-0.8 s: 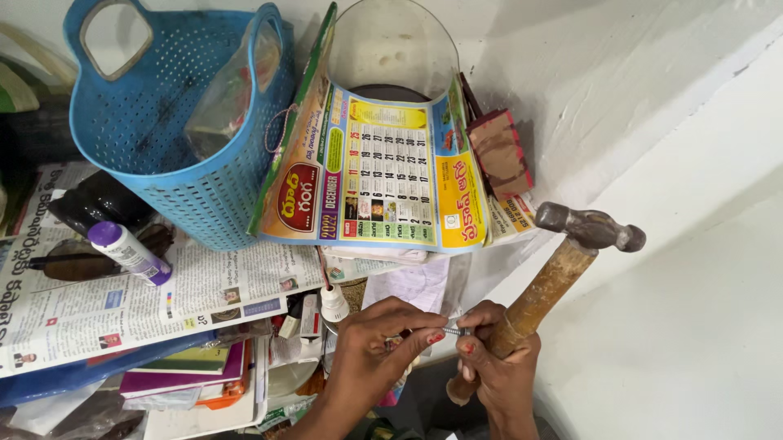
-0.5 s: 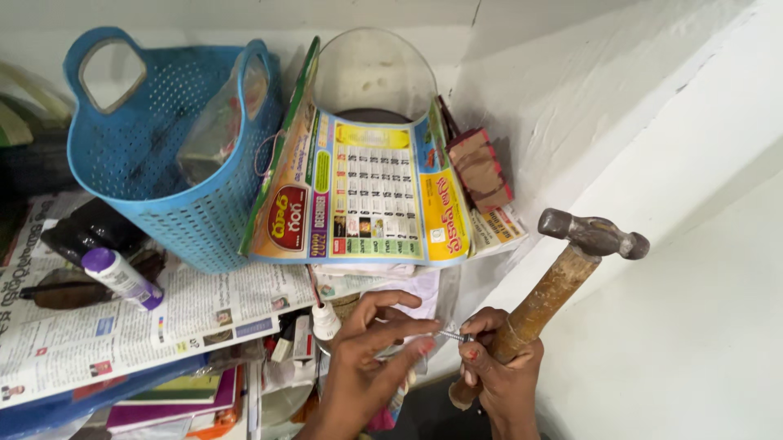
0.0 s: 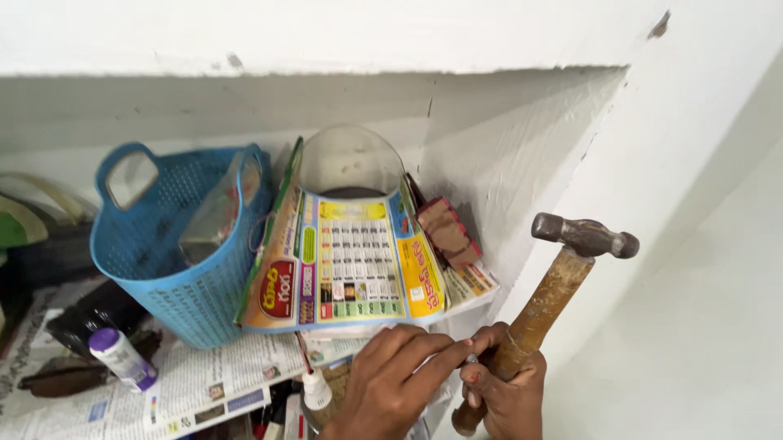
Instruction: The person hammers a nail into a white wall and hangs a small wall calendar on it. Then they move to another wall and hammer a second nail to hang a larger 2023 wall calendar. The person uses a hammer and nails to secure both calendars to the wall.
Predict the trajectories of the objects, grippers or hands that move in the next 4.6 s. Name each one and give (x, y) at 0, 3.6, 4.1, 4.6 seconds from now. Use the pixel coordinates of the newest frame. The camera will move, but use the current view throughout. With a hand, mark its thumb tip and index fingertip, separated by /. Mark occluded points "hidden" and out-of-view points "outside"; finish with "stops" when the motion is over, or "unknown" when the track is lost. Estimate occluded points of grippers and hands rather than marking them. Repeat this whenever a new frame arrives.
ball-peen hammer with wooden handle: (538, 314) hidden (638, 248) (699, 140)
small metal nail: (471, 361) (714, 8) outside outside
left hand: (444, 374)/(462, 340) outside/(692, 8) outside outside

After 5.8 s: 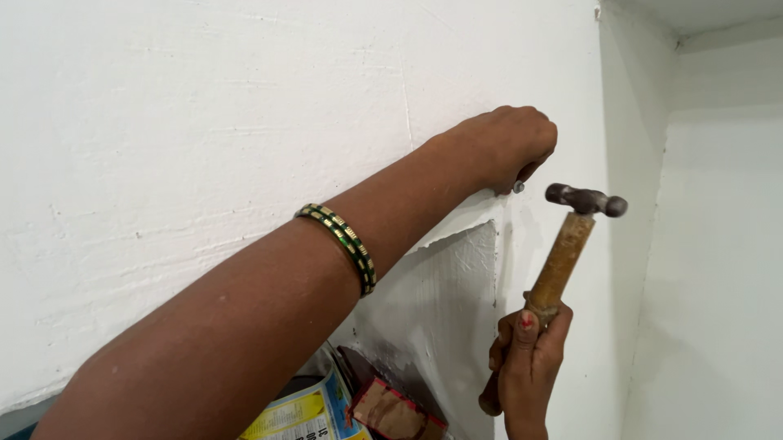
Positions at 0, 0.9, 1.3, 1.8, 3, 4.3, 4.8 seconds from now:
ball-peen hammer with wooden handle: (549, 284) (545, 290) (545, 285) (549, 285) (546, 269) (552, 272) (567, 277)
small metal nail: (517, 186) (511, 191) (511, 191) (511, 191) (511, 191) (525, 169) (528, 168)
left hand: (498, 186)/(505, 180) (542, 133)/(550, 146) (536, 144)/(545, 153) (553, 145)/(526, 157) (619, 3)/(590, 73) (652, 83)/(553, 143) (655, 83)/(554, 142)
right hand: (528, 306)/(521, 300) (520, 314)/(518, 309) (524, 313)/(524, 307) (525, 314)/(534, 302) (528, 300)/(538, 287) (532, 295)/(536, 281) (536, 299)/(542, 281)

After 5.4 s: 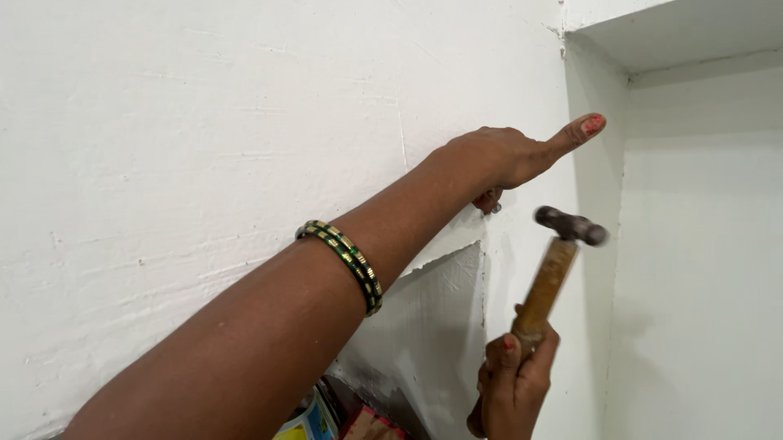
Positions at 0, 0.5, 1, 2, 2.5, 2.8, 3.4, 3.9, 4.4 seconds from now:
ball-peen hammer with wooden handle: (537, 306) (514, 301) (528, 303) (527, 301) (531, 306) (535, 304) (528, 303) (530, 302) (517, 296)
left hand: (607, 130)/(525, 173) (605, 128)/(513, 200) (606, 135)/(519, 192) (607, 135)/(525, 183) (603, 136)/(520, 189) (605, 131)/(525, 179) (602, 130)/(524, 178) (604, 131)/(524, 175) (602, 129)/(525, 171)
right hand: (508, 325)/(516, 307) (503, 325)/(504, 313) (503, 323)/(513, 307) (509, 321)/(512, 305) (505, 321)/(512, 306) (504, 320)/(515, 303) (498, 319)/(507, 306) (502, 320)/(512, 307) (493, 320)/(503, 308)

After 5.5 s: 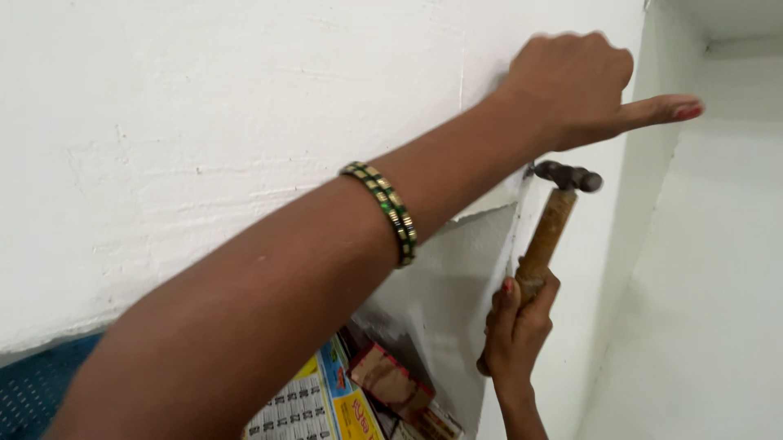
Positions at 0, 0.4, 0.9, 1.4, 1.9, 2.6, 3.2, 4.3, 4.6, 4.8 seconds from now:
ball-peen hammer with wooden handle: (538, 254) (544, 267) (542, 266) (572, 281) (574, 276) (588, 284) (557, 276) (546, 268) (578, 272) (575, 269)
left hand: (700, 126)/(583, 122) (493, 215)/(511, 148) (468, 248)/(505, 160) (466, 234)/(514, 157) (464, 236)/(498, 166) (462, 235)/(477, 168) (458, 239)/(472, 167) (462, 229)/(470, 178) (458, 224)/(467, 170) (459, 224)/(467, 169)
right hand: (512, 278)/(520, 269) (528, 295)/(541, 281) (521, 294)/(558, 267) (536, 305)/(564, 275) (548, 307)/(548, 281) (548, 313)/(551, 280) (536, 306)/(531, 279) (532, 304)/(528, 281) (548, 305)/(546, 277) (544, 302)/(546, 276)

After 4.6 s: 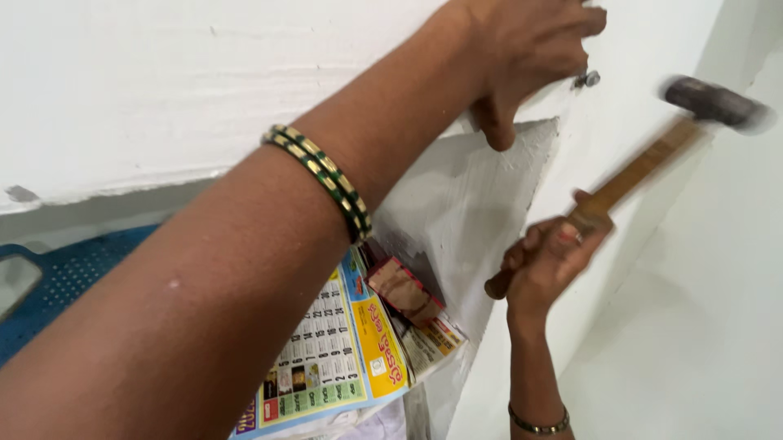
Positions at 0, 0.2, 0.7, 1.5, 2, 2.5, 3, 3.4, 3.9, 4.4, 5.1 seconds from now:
ball-peen hammer with wooden handle: (614, 191) (612, 188) (632, 203) (635, 209) (607, 181) (590, 173) (605, 190) (616, 196) (606, 201) (582, 180) (609, 192)
left hand: (491, 135)/(511, 72) (492, 135)/(510, 71) (495, 124)/(508, 72) (499, 135)/(518, 71) (498, 127)/(531, 66) (493, 128)/(527, 58) (491, 127)/(513, 71) (492, 129)/(513, 68) (495, 134)/(513, 73) (490, 129)/(525, 69) (494, 128)/(522, 70)
right hand: (577, 221)/(577, 196) (573, 218)/(576, 195) (585, 226)/(589, 194) (579, 234)/(591, 202) (573, 217)/(570, 192) (564, 208)/(556, 191) (567, 214)/(566, 193) (572, 220)/(570, 197) (565, 224)/(565, 203) (558, 220)/(559, 201) (568, 222)/(552, 201)

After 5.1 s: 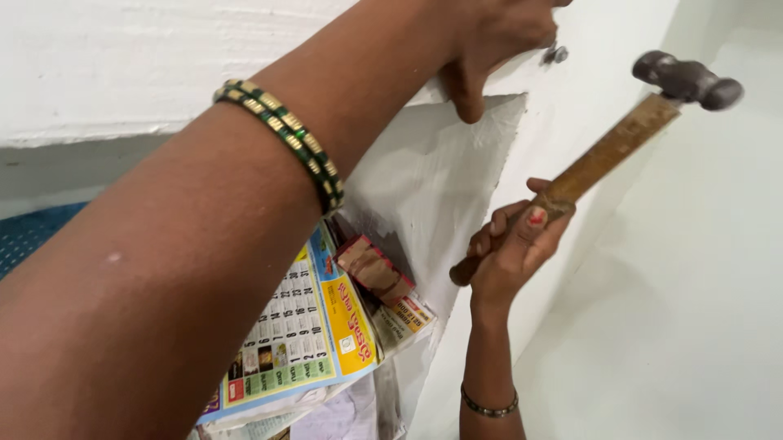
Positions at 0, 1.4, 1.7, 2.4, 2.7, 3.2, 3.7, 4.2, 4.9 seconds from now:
ball-peen hammer with wooden handle: (584, 175) (572, 179) (606, 190) (557, 173) (542, 175) (560, 196) (565, 195) (533, 182) (574, 204)
left hand: (473, 109)/(502, 51) (469, 117)/(487, 57) (470, 115)/(489, 46) (468, 108)/(492, 48) (468, 104)/(498, 48) (463, 117)/(519, 48) (460, 123)/(526, 44) (460, 120)/(519, 43) (465, 119)/(530, 50)
right hand: (544, 203)/(528, 184) (524, 216)/(566, 194) (543, 231)/(588, 212) (520, 218)/(557, 195) (508, 220)/(539, 195) (504, 247)/(543, 230) (517, 249)/(549, 223) (500, 243)/(542, 220) (526, 260)/(567, 236)

